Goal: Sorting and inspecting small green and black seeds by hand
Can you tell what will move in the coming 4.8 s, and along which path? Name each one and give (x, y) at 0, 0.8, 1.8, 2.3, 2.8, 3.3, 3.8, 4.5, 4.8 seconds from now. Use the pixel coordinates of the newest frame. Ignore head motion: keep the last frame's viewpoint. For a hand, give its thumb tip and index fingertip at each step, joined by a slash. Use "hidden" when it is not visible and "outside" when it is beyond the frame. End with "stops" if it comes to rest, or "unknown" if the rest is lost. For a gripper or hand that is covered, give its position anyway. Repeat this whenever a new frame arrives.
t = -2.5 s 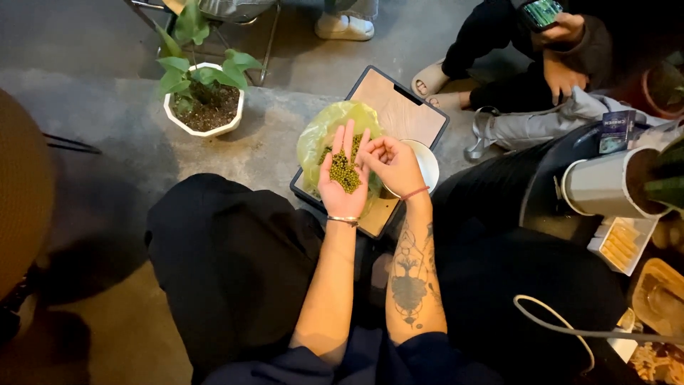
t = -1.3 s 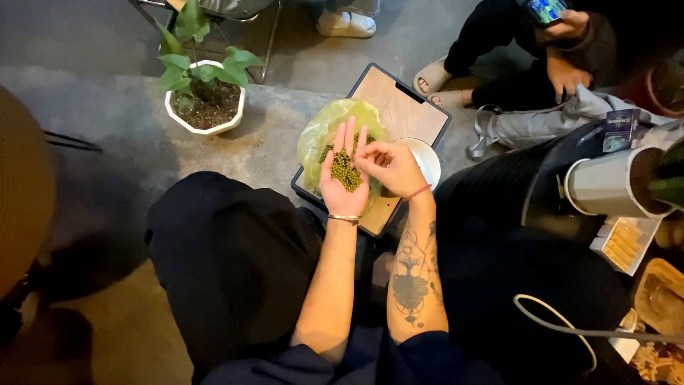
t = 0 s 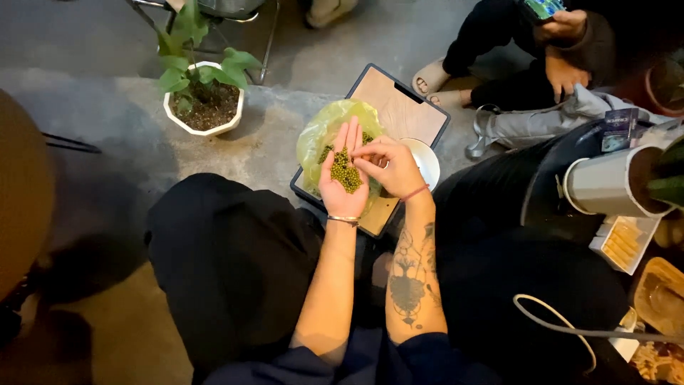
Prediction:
right hand: (355, 163)/(352, 152) (382, 146)/(379, 141) (375, 148)/(374, 145) (350, 161)/(348, 153) (352, 164)/(352, 157) (411, 149)/(413, 144) (396, 156)/(393, 149) (360, 153)/(367, 149) (359, 151)/(363, 143)

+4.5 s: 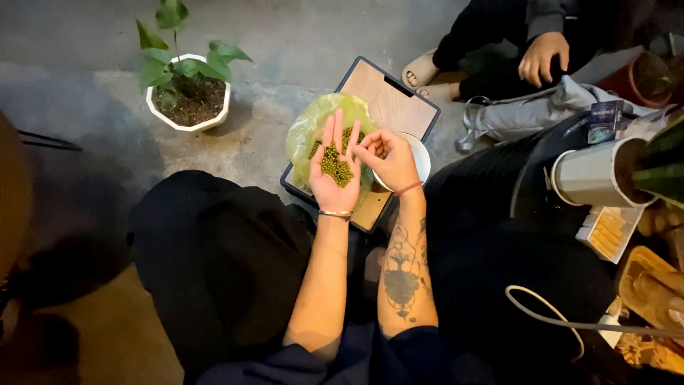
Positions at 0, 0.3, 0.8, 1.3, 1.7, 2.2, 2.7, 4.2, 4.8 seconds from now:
left hand: (324, 145)/(330, 116) (324, 147)/(330, 117) (319, 140)/(333, 117) (327, 145)/(335, 117) (331, 146)/(342, 116) (341, 152)/(356, 121) stops
right hand: (351, 148)/(359, 144) (350, 146)/(354, 138) (340, 159)/(339, 148) (387, 144)/(390, 137) (352, 144)/(352, 137) (355, 154)/(358, 140) (353, 145)/(356, 138) (353, 154)/(353, 143) (349, 159)/(349, 147)

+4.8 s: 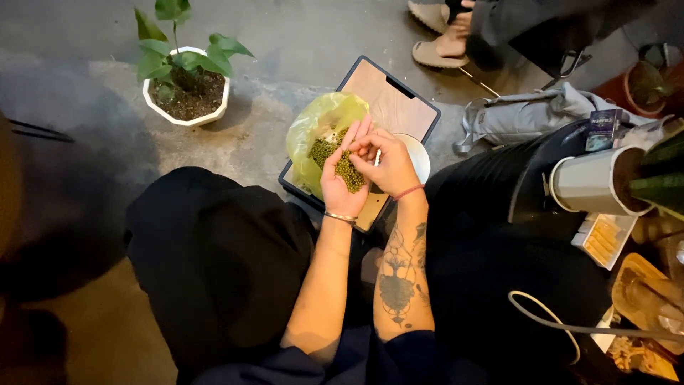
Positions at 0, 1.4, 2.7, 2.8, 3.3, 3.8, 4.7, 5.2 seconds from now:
left hand: (343, 149)/(357, 121) (327, 143)/(341, 116) (335, 139)/(351, 118) (334, 138)/(350, 118) (336, 145)/(349, 116) (339, 145)/(347, 114) (338, 144)/(346, 114) (337, 142)/(352, 110)
right hand: (350, 160)/(351, 147) (354, 163)/(355, 152) (346, 158)/(346, 150) (343, 158)/(344, 150) (404, 153)/(408, 145) (368, 152)/(373, 144) (360, 157)/(362, 147) (409, 118)/(391, 124)

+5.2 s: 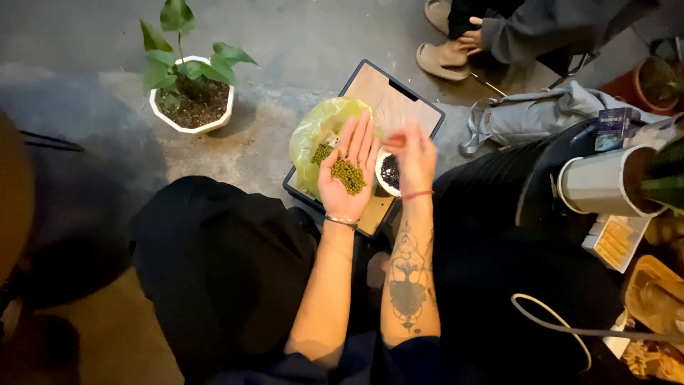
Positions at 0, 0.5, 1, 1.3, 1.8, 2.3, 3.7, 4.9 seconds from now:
left hand: (339, 149)/(353, 117) (337, 151)/(347, 118) (328, 150)/(334, 117) (327, 148)/(335, 116) (334, 151)/(346, 119) (336, 146)/(354, 121) (340, 151)/(357, 121) (330, 151)/(344, 120)
right hand: (411, 124)/(393, 129) (410, 130)/(364, 136) (394, 166)/(393, 125) (362, 174)/(361, 140) (391, 152)/(394, 131) (354, 161)/(349, 150) (412, 139)/(406, 140) (394, 160)/(382, 125)

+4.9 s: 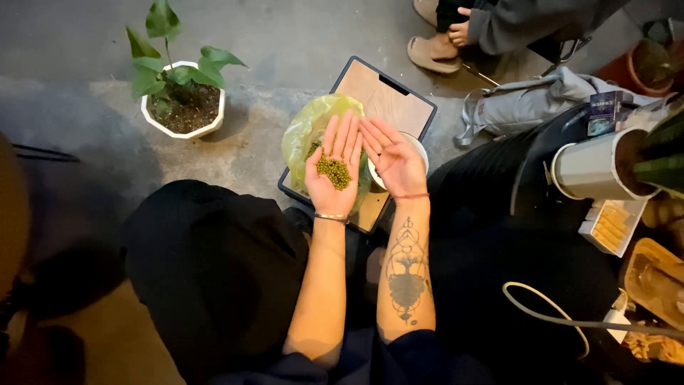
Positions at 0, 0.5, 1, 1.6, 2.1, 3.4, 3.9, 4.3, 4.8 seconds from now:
right hand: (386, 153)/(373, 119) (320, 147)/(336, 112) (387, 151)/(392, 122) (377, 140)/(374, 126) (349, 162)/(349, 153) (357, 162)/(357, 148) (343, 166)/(341, 156) (355, 154)/(353, 151) (352, 153)/(373, 124)

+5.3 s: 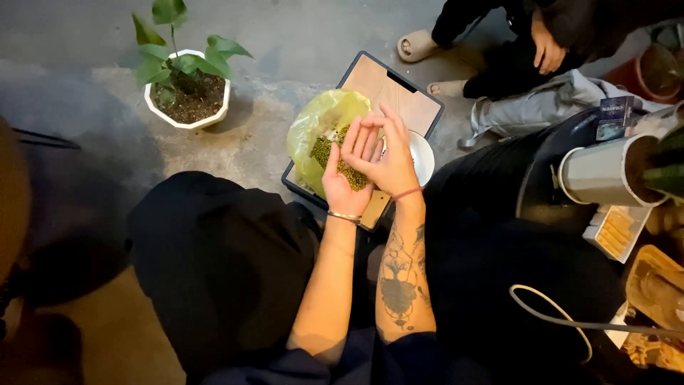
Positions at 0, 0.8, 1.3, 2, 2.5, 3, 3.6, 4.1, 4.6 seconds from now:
left hand: (334, 141)/(357, 121) (328, 142)/(353, 124) (324, 140)/(351, 121) (305, 152)/(355, 118) (308, 149)/(359, 116) (312, 145)/(350, 116) stops
right hand: (343, 160)/(363, 125) (334, 170)/(351, 125) (350, 158)/(354, 142) (360, 149)/(362, 143) (347, 162)/(360, 145) (360, 158)/(361, 147) (351, 168)/(350, 155) (400, 144)/(398, 142) (385, 152)/(388, 142)

